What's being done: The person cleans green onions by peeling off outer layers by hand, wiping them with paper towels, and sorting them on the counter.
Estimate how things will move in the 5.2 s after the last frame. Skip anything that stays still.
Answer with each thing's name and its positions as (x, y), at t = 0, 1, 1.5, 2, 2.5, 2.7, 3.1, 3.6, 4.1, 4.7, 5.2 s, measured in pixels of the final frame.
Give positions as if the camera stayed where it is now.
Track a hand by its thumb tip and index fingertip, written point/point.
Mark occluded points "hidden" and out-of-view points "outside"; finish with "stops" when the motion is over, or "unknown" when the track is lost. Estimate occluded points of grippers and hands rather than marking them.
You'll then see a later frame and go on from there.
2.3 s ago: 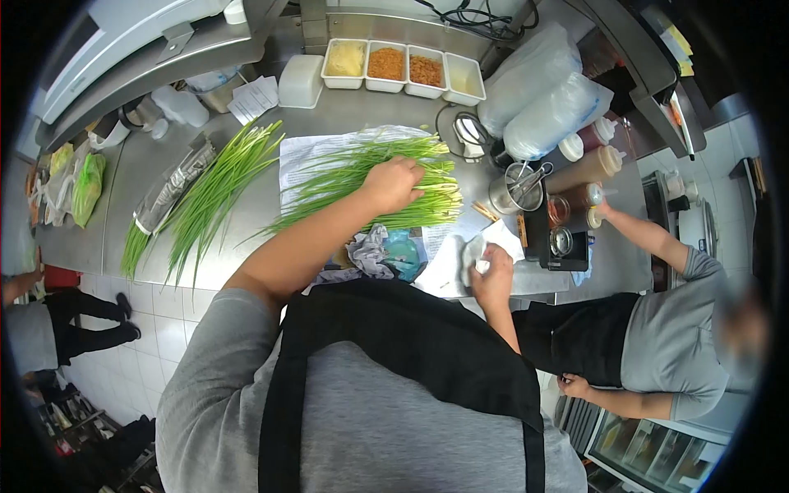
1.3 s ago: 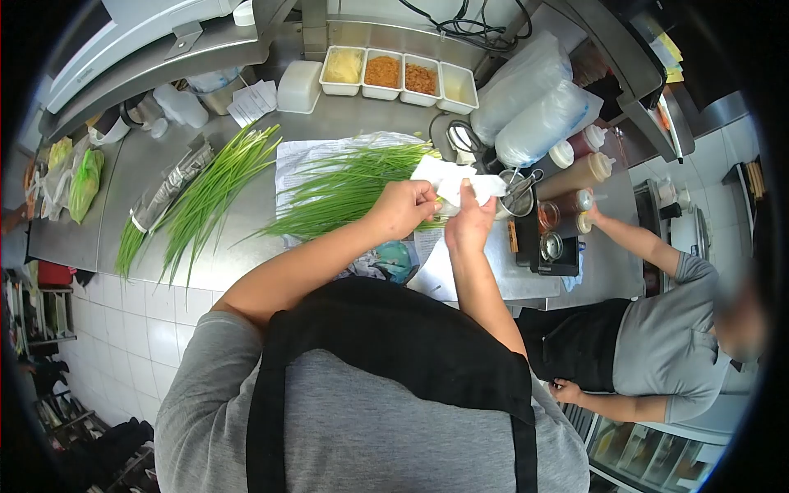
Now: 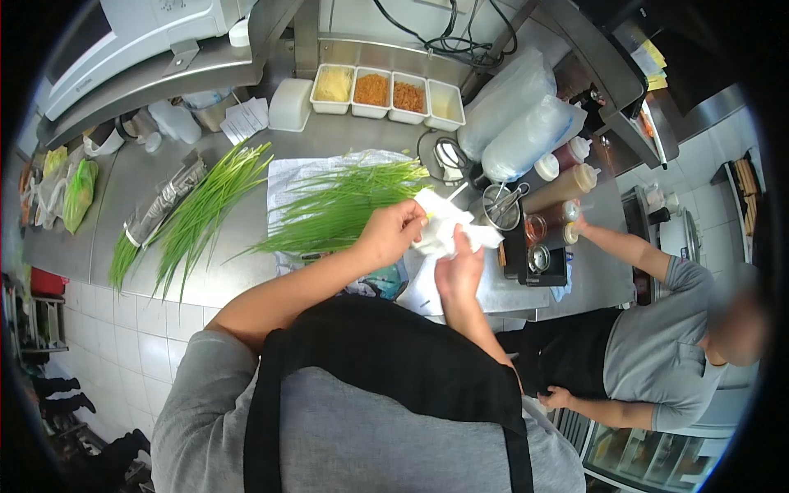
white paper towel: (449, 227) (478, 233) (476, 249) (477, 251) (477, 230) (447, 204) (476, 199) (448, 216) (446, 218) (467, 233) (465, 236)
green onion stalk: (402, 228) (223, 183) hidden hidden hidden hidden hidden hidden hidden hidden hidden
green onion stalk: hidden hidden hidden (375, 188) (380, 177) (399, 203) (390, 220) (388, 223) (397, 235) (405, 223) (394, 218)
left hand: (423, 224)/(421, 226) (262, 163)/(261, 153) (394, 211)/(392, 206) (396, 193)/(393, 188) (405, 182)/(399, 180) (429, 204)/(428, 202) (419, 215)/(417, 221) (417, 217)/(415, 217) (428, 233)/(424, 232) (433, 213)/(433, 215) (420, 212)/(429, 199)
right hand: (459, 226)/(469, 218) (509, 236)/(505, 225) (509, 249)/(500, 237) (506, 249)/(499, 237) (498, 228)/(505, 219) (452, 202)/(466, 195) (495, 196)/(508, 194) (468, 213)/(478, 205) (457, 214)/(473, 207) (491, 224)/(487, 212) (472, 236)/(492, 212)

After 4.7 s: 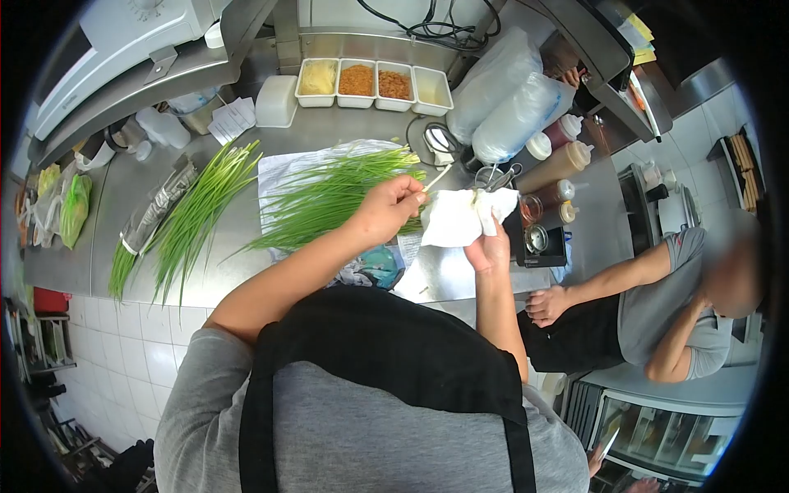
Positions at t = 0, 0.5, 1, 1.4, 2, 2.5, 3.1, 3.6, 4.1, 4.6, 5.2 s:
white paper towel: (460, 216) (457, 221) (448, 191) (422, 210) (448, 206) (465, 210) (455, 201) (452, 195) (426, 230) stops
green onion stalk: (396, 210) (384, 205) (393, 230) (233, 168) hidden hidden hidden hidden hidden hidden hidden
green onion stalk: hidden hidden hidden hidden hidden hidden hidden (354, 176) (385, 182) (356, 168) (369, 194)
thin strip of onion skin: hidden hidden hidden hidden hidden hidden hidden hidden hidden (459, 179) (427, 184)
left hand: (423, 197)/(423, 199) (410, 198)/(418, 184) (415, 212)/(419, 208) (246, 159)/(257, 152) (290, 167)/(293, 156) (378, 200)/(378, 192) (372, 183)/(373, 180) (370, 185)/(371, 179) (413, 181)/(415, 181) (384, 166)/(384, 170) (390, 182)/(390, 191)
right hand: (484, 206)/(479, 194) (466, 219)/(484, 194) (442, 192)/(437, 191) (471, 187)/(464, 177) (467, 222)/(492, 220) (494, 219)/(495, 223) (481, 209)/(487, 216) (465, 212)/(473, 219) (437, 172)/(435, 171) (471, 172)/(468, 174) (422, 187)/(421, 174)

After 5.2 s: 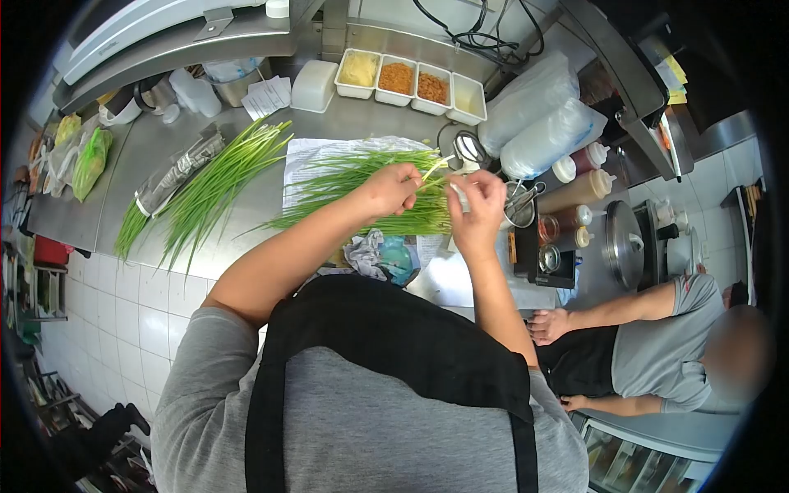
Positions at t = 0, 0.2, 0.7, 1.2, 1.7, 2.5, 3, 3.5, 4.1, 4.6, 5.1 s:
white paper towel: (454, 242) (454, 242) (454, 242) (490, 231) (502, 199) (508, 197) (448, 216) (432, 221) (408, 234) (408, 230) (424, 214)
green onion stalk: (399, 190) (402, 198) (360, 188) (413, 193) (438, 201) (433, 214) (409, 205) (407, 193) (417, 189) (423, 181) (404, 198)
left hand: (422, 182)/(420, 190) (418, 194)/(418, 203) (372, 183)/(378, 188) (430, 188)/(437, 193) (444, 203)/(445, 206) (437, 213)/(438, 217) (426, 206)/(430, 210) (426, 194)/(424, 181) (432, 180)/(428, 182) (424, 174)/(425, 173) (427, 204)/(429, 199)
right hand: (453, 191)/(455, 178) (441, 196)/(440, 187) (450, 158)/(454, 145) (492, 233)/(493, 227) (468, 213)/(477, 200) (490, 197)/(487, 192) (443, 202)/(438, 198) (432, 209)/(429, 205) (418, 208)/(415, 206) (415, 210)/(412, 210) (434, 193)/(432, 187)

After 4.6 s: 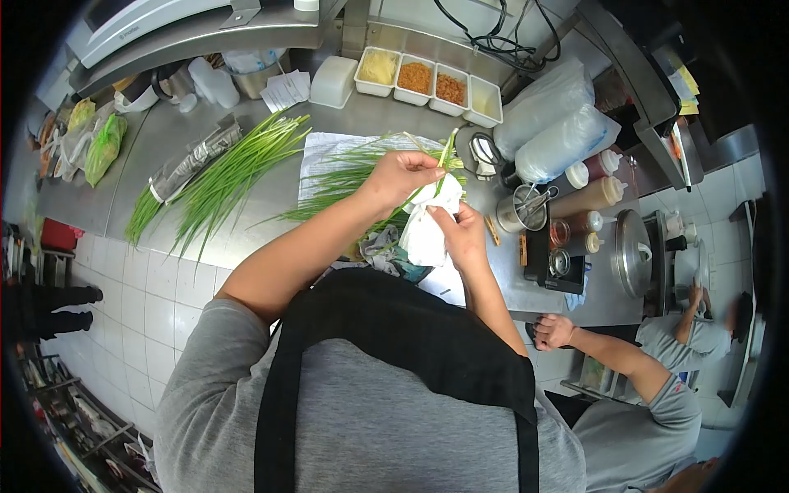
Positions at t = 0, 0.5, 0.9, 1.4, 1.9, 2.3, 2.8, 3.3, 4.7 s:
white paper towel: (429, 222) (445, 202) (486, 202) (515, 221) (527, 239) (517, 242) (514, 243) (469, 188) (464, 239)
green onion stalk: (440, 179) (421, 195) (323, 181) (262, 148) hidden hidden hidden hidden hidden
green onion stalk: hidden hidden hidden hidden hidden hidden (420, 168) (421, 188) (415, 191)
left hand: (442, 171)/(443, 171) (443, 202)/(445, 197) (355, 180)/(369, 138) (304, 135)/(305, 123) (424, 185)/(424, 177) (429, 188)/(431, 175) (441, 177)/(441, 171) (446, 195)/(451, 190) (432, 193)/(428, 193)
right hand: (431, 207)/(428, 207) (450, 191)/(449, 186) (493, 194)/(496, 189) (524, 219)/(521, 211) (534, 240)/(530, 231) (527, 239)/(524, 233) (526, 239)/(523, 234) (484, 183)/(481, 178) (500, 204)/(498, 204)

